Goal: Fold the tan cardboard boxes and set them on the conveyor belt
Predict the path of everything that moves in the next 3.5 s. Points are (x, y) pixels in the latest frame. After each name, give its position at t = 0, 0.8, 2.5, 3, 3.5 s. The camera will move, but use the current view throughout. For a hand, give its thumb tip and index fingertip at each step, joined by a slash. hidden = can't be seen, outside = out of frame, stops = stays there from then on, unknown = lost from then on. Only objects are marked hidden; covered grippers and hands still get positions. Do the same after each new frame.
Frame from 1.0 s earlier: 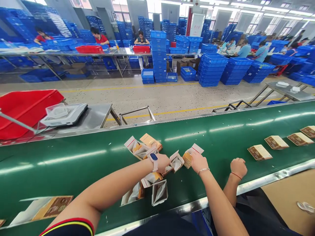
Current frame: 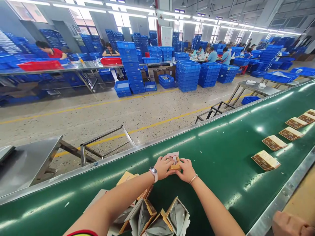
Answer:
tan cardboard box: (174, 162) (180, 156) (173, 167) (173, 167) (183, 172)
tan cardboard box: hidden hidden (192, 154) (193, 157) (184, 147)
left hand: (175, 171)/(176, 162) (178, 157)/(178, 157) (182, 163)/(182, 158) (154, 139)/(152, 137) (171, 175)/(172, 170)
right hand: (175, 171)/(174, 166) (181, 154)/(184, 159) (200, 154)/(200, 157) (199, 159)/(200, 154) (185, 154)/(185, 148)

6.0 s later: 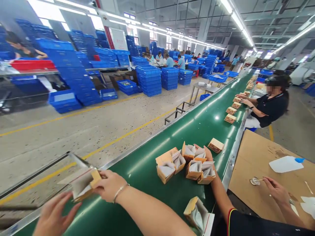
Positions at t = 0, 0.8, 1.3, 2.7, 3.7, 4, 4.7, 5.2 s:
tan cardboard box: (84, 184) (123, 189) (128, 185) (141, 182) (147, 173) (147, 179) (131, 187) (140, 180)
right hand: (93, 191)/(90, 189) (131, 190)/(132, 194) (136, 184)/(143, 180) (155, 170)/(157, 168) unknown

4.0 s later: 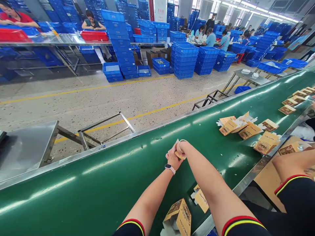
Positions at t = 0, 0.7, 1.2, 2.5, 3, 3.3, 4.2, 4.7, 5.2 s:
tan cardboard box: (179, 151) (169, 150) (177, 148) (190, 139) (196, 136) (198, 134) (260, 169) stops
tan cardboard box: (201, 199) (201, 199) (201, 199) (201, 199) (201, 199) (201, 199) (211, 166) (202, 166) (202, 166)
tan cardboard box: (177, 219) (177, 219) (177, 219) (177, 219) (177, 219) (177, 219) (200, 186) (199, 167) (199, 167)
left hand: (181, 158)/(176, 147) (166, 162)/(169, 155) (171, 153)/(170, 149) (186, 153)/(183, 141) (188, 148)/(185, 139) (188, 146)/(186, 136) (177, 188)/(181, 176) (182, 183)/(191, 169) (186, 197)/(192, 190)
right hand: (172, 141)/(174, 141) (176, 163)/(172, 158) (177, 151)/(179, 153) (183, 150)/(190, 139) (186, 148)/(190, 139) (187, 145)/(190, 137) (210, 163)/(208, 161) (200, 142)/(202, 137) (201, 135)/(205, 129)

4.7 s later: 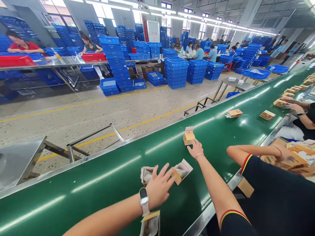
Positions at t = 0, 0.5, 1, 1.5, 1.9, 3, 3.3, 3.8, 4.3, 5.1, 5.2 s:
tan cardboard box: (182, 172) (182, 172) (190, 162) (165, 196) (152, 186) (162, 185) (157, 187) stops
tan cardboard box: (149, 174) (149, 174) (149, 174) (149, 174) (149, 174) (149, 174) (180, 154) (128, 167) (131, 192) (148, 181) (151, 181)
tan cardboard box: (150, 224) (150, 224) (150, 224) (133, 209) (110, 189) stops
left hand: (165, 192)/(174, 177) (164, 206)/(171, 198) outside/(151, 197) unknown
right hand: (187, 148)/(190, 143) (189, 141)/(193, 135) (184, 171)/(197, 162) (169, 198)/(171, 179) (162, 190)/(160, 180) (220, 163)/(226, 154) (188, 156)/(193, 150) (181, 152)/(183, 153) (139, 200)/(136, 194) (154, 182)/(161, 171) (164, 190)/(171, 179)

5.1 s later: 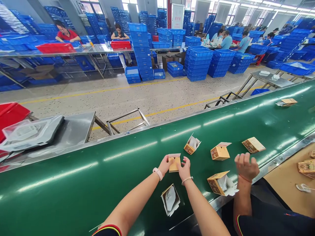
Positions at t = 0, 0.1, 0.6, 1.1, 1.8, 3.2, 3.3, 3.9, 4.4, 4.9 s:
tan cardboard box: (174, 163) (176, 163) (181, 159) (188, 157) (253, 141) stops
tan cardboard box: (192, 144) (192, 144) (192, 144) (192, 144) (187, 136) (167, 152) stops
tan cardboard box: (221, 184) (221, 184) (223, 180) (216, 159) (240, 143) (189, 160) (187, 160) (198, 153) (203, 153) (219, 149)
tan cardboard box: (170, 199) (170, 199) (170, 199) (170, 199) (170, 199) (170, 199) (170, 199) (170, 199) (170, 199) (233, 159)
left hand: (173, 158)/(173, 157) (167, 155)/(168, 155) (180, 167)/(185, 160) (179, 158)/(181, 155) (181, 131)/(180, 134) (176, 175)/(182, 169) (176, 175)/(183, 163) (192, 162)/(193, 163) (196, 155)/(193, 151) (187, 156)/(186, 155)
right hand: (179, 164)/(185, 157) (189, 172)/(196, 165) (218, 187)/(216, 178) (214, 164)/(208, 162) (224, 159)/(217, 157) unknown

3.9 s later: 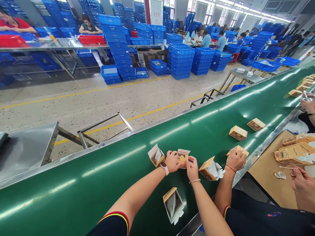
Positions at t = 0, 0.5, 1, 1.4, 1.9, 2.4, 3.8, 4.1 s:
tan cardboard box: (157, 155) (157, 155) (157, 155) (157, 155) (157, 155) (157, 155) (130, 171) (78, 230)
tan cardboard box: (183, 158) (188, 156) (200, 158) stops
tan cardboard box: (212, 169) (212, 169) (217, 159) (171, 162) (154, 172) (161, 169) (183, 180) (183, 180)
tan cardboard box: (174, 205) (174, 205) (174, 205) (174, 205) (174, 205) (174, 205) (216, 159) hidden
left hand: (181, 163)/(182, 164) (184, 155)/(181, 151) (173, 160)/(172, 159) (166, 176)/(160, 168) (152, 179)/(156, 171) (162, 173)/(163, 170) (143, 185)/(117, 174) (110, 229)/(62, 227)
right hand: (185, 161)/(184, 166) (187, 156)/(192, 155) (209, 160)/(209, 159) (188, 163)/(186, 157) (161, 185)/(162, 168) (165, 169)/(163, 171) (214, 161)/(212, 160) unknown

